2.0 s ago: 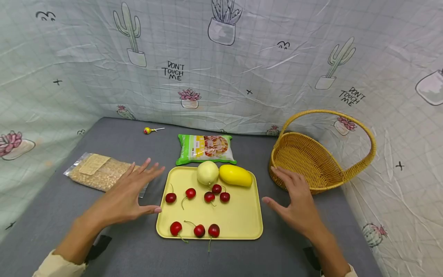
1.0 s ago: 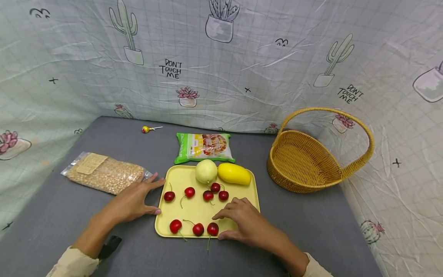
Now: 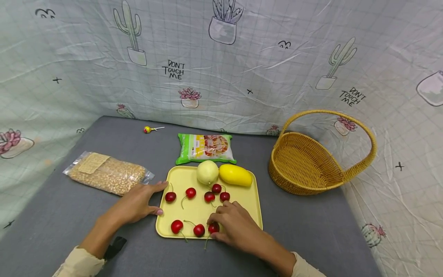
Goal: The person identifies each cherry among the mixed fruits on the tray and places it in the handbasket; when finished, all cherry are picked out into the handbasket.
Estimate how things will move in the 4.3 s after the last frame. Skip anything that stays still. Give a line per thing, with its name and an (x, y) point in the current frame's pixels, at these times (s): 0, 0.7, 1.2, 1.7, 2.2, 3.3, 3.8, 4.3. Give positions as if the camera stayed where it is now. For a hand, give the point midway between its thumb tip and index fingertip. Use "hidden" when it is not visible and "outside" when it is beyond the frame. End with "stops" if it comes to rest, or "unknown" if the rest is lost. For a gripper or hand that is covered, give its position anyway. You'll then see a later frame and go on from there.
red cherry: (214, 229) (225, 205) (238, 188) (249, 178) (263, 166) (284, 151) (285, 151) (282, 157)
right hand: (208, 232) (220, 209) (233, 190) (245, 179) (261, 168) (283, 151) (284, 151) (280, 157)

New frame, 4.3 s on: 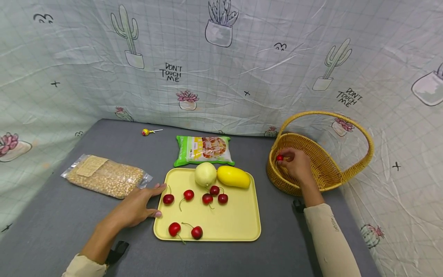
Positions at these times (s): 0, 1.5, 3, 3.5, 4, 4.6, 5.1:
dark red cherry: (223, 199) (223, 199) (223, 199) (223, 200) (226, 196) (233, 184) (242, 174)
right hand: (278, 158) (268, 156) (220, 201) (219, 204) (223, 200) (230, 188) (239, 178)

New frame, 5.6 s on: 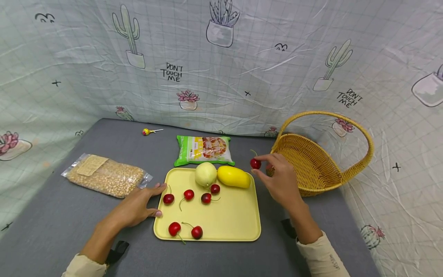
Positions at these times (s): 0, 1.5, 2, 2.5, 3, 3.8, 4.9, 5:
dark red cherry: (255, 163) (288, 150) (290, 149) (288, 150) (287, 154) (285, 157) stops
right hand: (253, 166) (287, 151) (288, 148) (287, 150) (287, 154) (286, 156) (288, 142) (285, 143)

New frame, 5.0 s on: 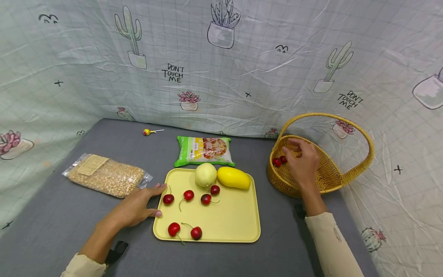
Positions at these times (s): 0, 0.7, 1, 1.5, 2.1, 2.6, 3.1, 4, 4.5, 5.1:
red cherry with dark patch: (206, 199) (206, 199) (206, 199) (206, 199) (206, 199) (206, 200) (205, 202) (217, 183) (228, 172) (246, 160)
right hand: (286, 144) (248, 166) (235, 181) (220, 202) (215, 206) (215, 206) (215, 208) (227, 192) (238, 182) (255, 169)

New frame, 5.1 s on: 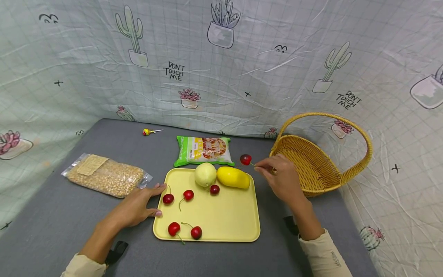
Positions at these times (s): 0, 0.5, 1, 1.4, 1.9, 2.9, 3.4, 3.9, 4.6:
red cherry with dark patch: (246, 159) (260, 154) (274, 152) (282, 151) (288, 150) (292, 153) (292, 157) stops
right hand: (254, 169) (269, 163) (282, 161) (290, 160) (295, 159) (297, 161) (296, 165) (299, 152) (277, 153)

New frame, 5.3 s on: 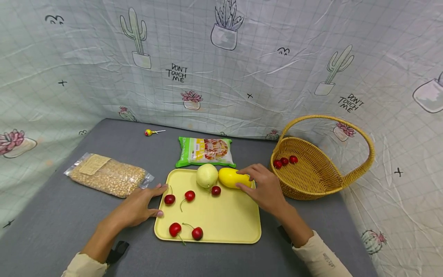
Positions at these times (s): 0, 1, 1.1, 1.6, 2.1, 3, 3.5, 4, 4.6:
dark red cherry: (216, 191) (215, 193) (216, 196) (220, 201) (221, 204) (237, 185) (255, 173) (269, 167) (278, 164)
right hand: (236, 181) (213, 200) (213, 202) (215, 208) (217, 211) (232, 189) (251, 176) (266, 169) (282, 163)

